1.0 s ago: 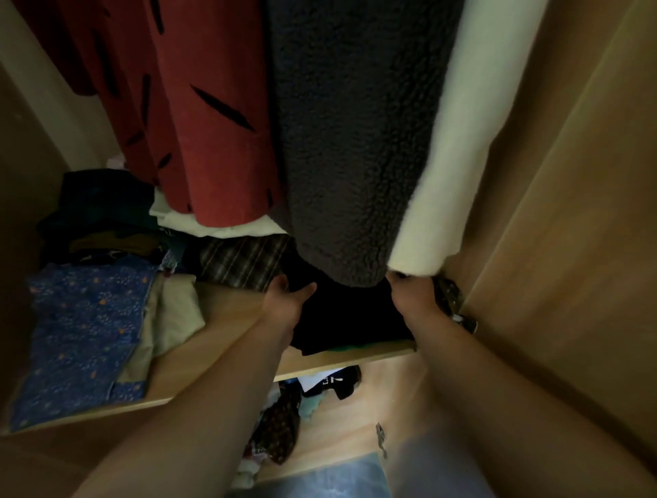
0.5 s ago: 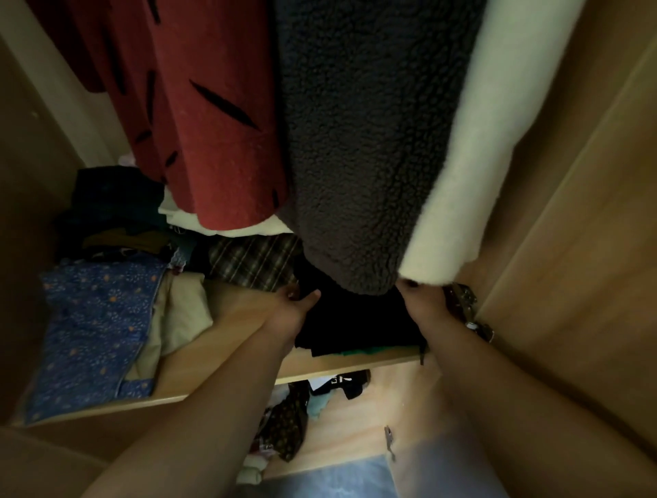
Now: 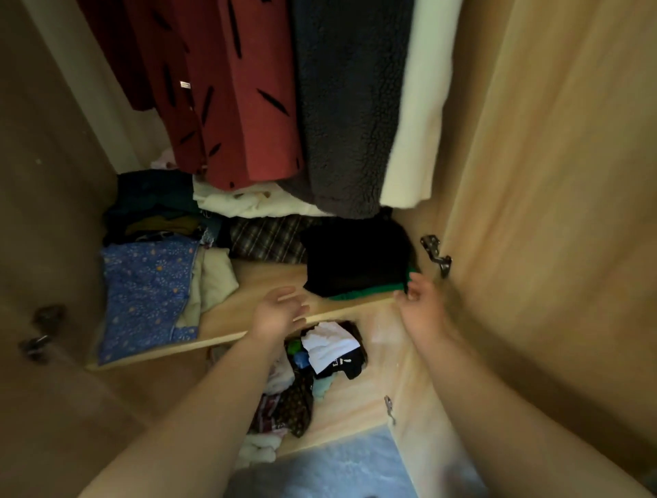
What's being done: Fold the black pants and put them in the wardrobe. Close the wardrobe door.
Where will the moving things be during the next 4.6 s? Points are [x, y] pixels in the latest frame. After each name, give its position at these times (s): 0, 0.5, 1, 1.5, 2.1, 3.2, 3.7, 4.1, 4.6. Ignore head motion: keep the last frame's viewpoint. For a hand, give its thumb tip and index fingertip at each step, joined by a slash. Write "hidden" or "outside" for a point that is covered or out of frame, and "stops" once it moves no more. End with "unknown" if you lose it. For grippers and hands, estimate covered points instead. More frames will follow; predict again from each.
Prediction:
wooden wardrobe door with brass handle: [565, 226] [565, 226] [565, 226] [539, 274] [354, 228] [298, 412] stops
wooden wardrobe door with brass handle: [29, 421] [29, 421] [29, 421] [29, 421] [29, 421] [29, 421] [29, 421] outside [55, 297]
left hand: [300, 303]/[297, 293] [386, 355]/[388, 341] [579, 441]/[585, 424] [461, 435]/[472, 424] [205, 359]/[209, 351] [136, 404]/[142, 392] outside outside outside
right hand: [395, 293]/[408, 275] [516, 386]/[524, 367] outside [635, 471]/[594, 435] [302, 325]/[296, 335] [247, 379]/[253, 324] outside outside outside

